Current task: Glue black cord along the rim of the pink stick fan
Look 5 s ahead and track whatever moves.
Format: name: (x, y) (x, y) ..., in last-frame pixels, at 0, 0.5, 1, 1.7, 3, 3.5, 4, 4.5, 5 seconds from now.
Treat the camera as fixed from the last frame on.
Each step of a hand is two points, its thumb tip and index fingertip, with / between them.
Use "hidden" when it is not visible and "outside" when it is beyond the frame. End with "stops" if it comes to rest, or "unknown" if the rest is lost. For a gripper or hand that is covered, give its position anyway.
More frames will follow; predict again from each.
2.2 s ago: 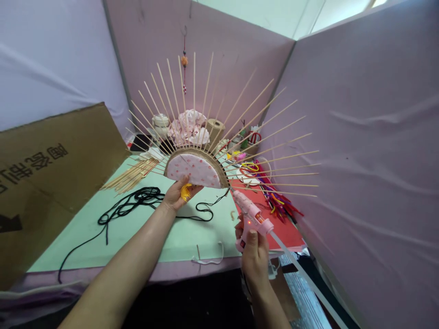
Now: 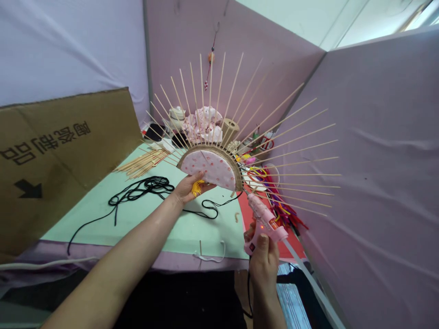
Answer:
pink semicircular stick fan: (211, 163) (210, 164) (211, 164) (210, 163) (204, 147) (203, 153) (201, 157) (206, 163) (210, 163)
pink hot glue gun: (265, 219) (264, 218) (264, 218) (266, 221) (254, 204) stops
long black cord: (146, 187) (146, 187) (146, 187) (146, 187) (146, 185) (148, 187) (153, 187) (161, 188) (164, 189)
left hand: (204, 172)/(205, 170) (205, 173)/(206, 170) (206, 173)/(206, 170) (206, 172)/(206, 168) (199, 159)/(197, 152) (202, 166)/(197, 156) (203, 168)/(201, 165) (204, 172)/(205, 171) (201, 176)/(207, 171)
right hand: (261, 232)/(251, 228) (261, 230)/(250, 227) (262, 229)/(249, 230) (263, 232)/(250, 234) (240, 180)/(237, 178) (241, 170)/(240, 177) (236, 119)/(239, 118) (198, 83)/(196, 80) (252, 182)/(256, 178)

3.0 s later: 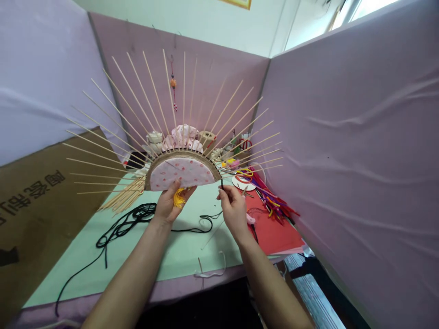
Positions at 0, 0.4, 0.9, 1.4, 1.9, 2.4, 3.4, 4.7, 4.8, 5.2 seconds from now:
pink semicircular stick fan: (182, 166) (182, 172) (182, 176) (189, 180) (192, 180) (192, 179) (190, 184) (197, 182) stops
long black cord: (136, 217) (137, 218) (141, 217) (152, 216) (154, 216) (154, 215) (152, 217) (156, 215) stops
left hand: (179, 180)/(177, 173) (184, 185)/(177, 177) (186, 186)/(185, 183) (189, 189)/(189, 188) (186, 194)/(190, 188) (186, 196)/(191, 189) (193, 197)/(192, 189) (191, 201)/(195, 190) stops
right hand: (221, 189)/(219, 188) (221, 179)/(221, 186) (202, 136)/(204, 134) (160, 114)/(157, 112) (231, 188)/(234, 184) (232, 187)/(230, 183) (232, 186)/(226, 186) (242, 190)/(240, 192) stops

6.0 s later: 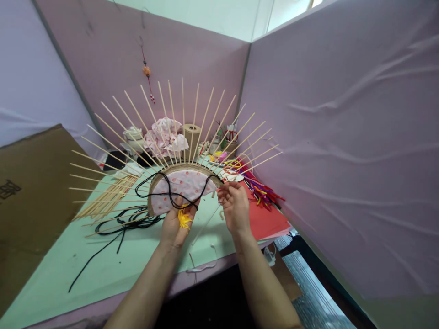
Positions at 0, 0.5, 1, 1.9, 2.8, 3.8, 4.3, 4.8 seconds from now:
pink semicircular stick fan: (183, 180) (184, 181) (184, 181) (180, 179) (178, 177) (167, 166) (154, 168) (153, 166)
long black cord: (140, 218) (140, 217) (140, 217) (138, 219) (139, 219) (131, 218) (126, 220) (110, 226)
left hand: (180, 198)/(184, 189) (181, 199)/(182, 189) (183, 199)/(183, 188) (179, 198)/(177, 185) (175, 196)/(176, 186) (174, 177)/(169, 172) (161, 178)/(152, 171) (167, 176)/(168, 175)
right hand: (230, 188)/(231, 184) (225, 185)/(237, 178) (225, 182)/(236, 178) (223, 178)/(232, 174) (224, 176)/(221, 174) (203, 169)/(200, 176) (181, 174)/(182, 179) (66, 319)/(94, 274)

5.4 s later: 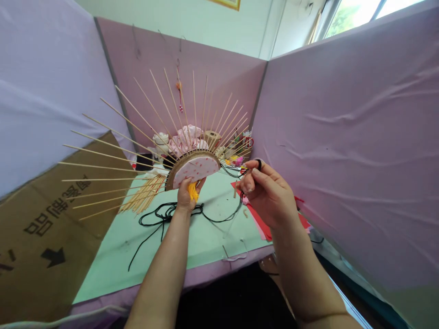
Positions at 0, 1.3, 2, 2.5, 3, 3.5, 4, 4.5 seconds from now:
pink semicircular stick fan: (191, 167) (196, 168) (192, 168) (194, 168) (200, 171) (201, 171) (201, 171) (197, 168)
pink hot glue gun: (245, 199) (250, 197) (267, 182) (273, 188) (263, 189) (262, 189) (258, 190) (276, 185)
right hand: (251, 170)/(247, 166) (252, 197)/(253, 194) (267, 189)/(271, 182) (272, 189)/(262, 190) (263, 196)/(251, 199) (262, 196)/(251, 198) (260, 196)/(250, 200) (269, 187)/(266, 189)

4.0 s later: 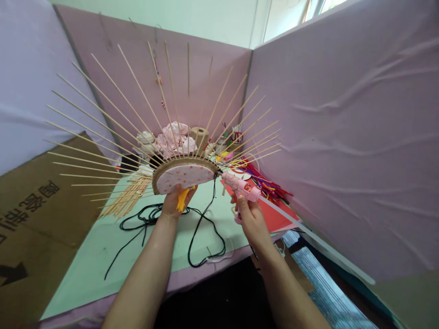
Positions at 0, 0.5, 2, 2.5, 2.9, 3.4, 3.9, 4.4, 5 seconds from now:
pink hot glue gun: (240, 187) (258, 181) (242, 207) (250, 209) (227, 202) (221, 206) (238, 180) stops
right hand: (240, 195)/(232, 198) (250, 184)/(250, 186) (232, 222)/(233, 217) (237, 225)/(237, 218) (218, 216)/(221, 207) (216, 222)/(218, 215) (237, 187)/(228, 193) (242, 183)/(232, 190) (240, 182)/(233, 192)

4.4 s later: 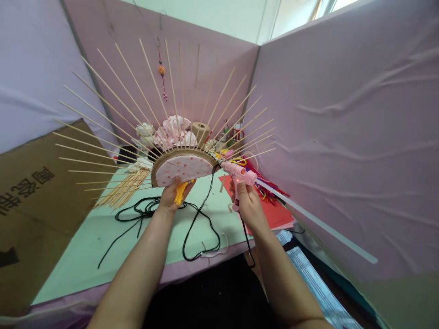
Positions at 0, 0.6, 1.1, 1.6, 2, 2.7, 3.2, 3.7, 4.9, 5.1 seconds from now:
pink hot glue gun: (239, 175) (239, 176) (239, 175) (239, 174) (238, 174) (239, 174) (255, 174) (238, 189) (238, 193) (238, 193)
right hand: (241, 180)/(230, 187) (239, 180)/(231, 188) (240, 179)/(230, 188) (239, 178)/(230, 186) (239, 177)/(230, 187) (239, 176)/(230, 187) (253, 180)/(241, 179) (238, 194)/(242, 190) (202, 143)/(204, 145) (189, 135)/(192, 136)

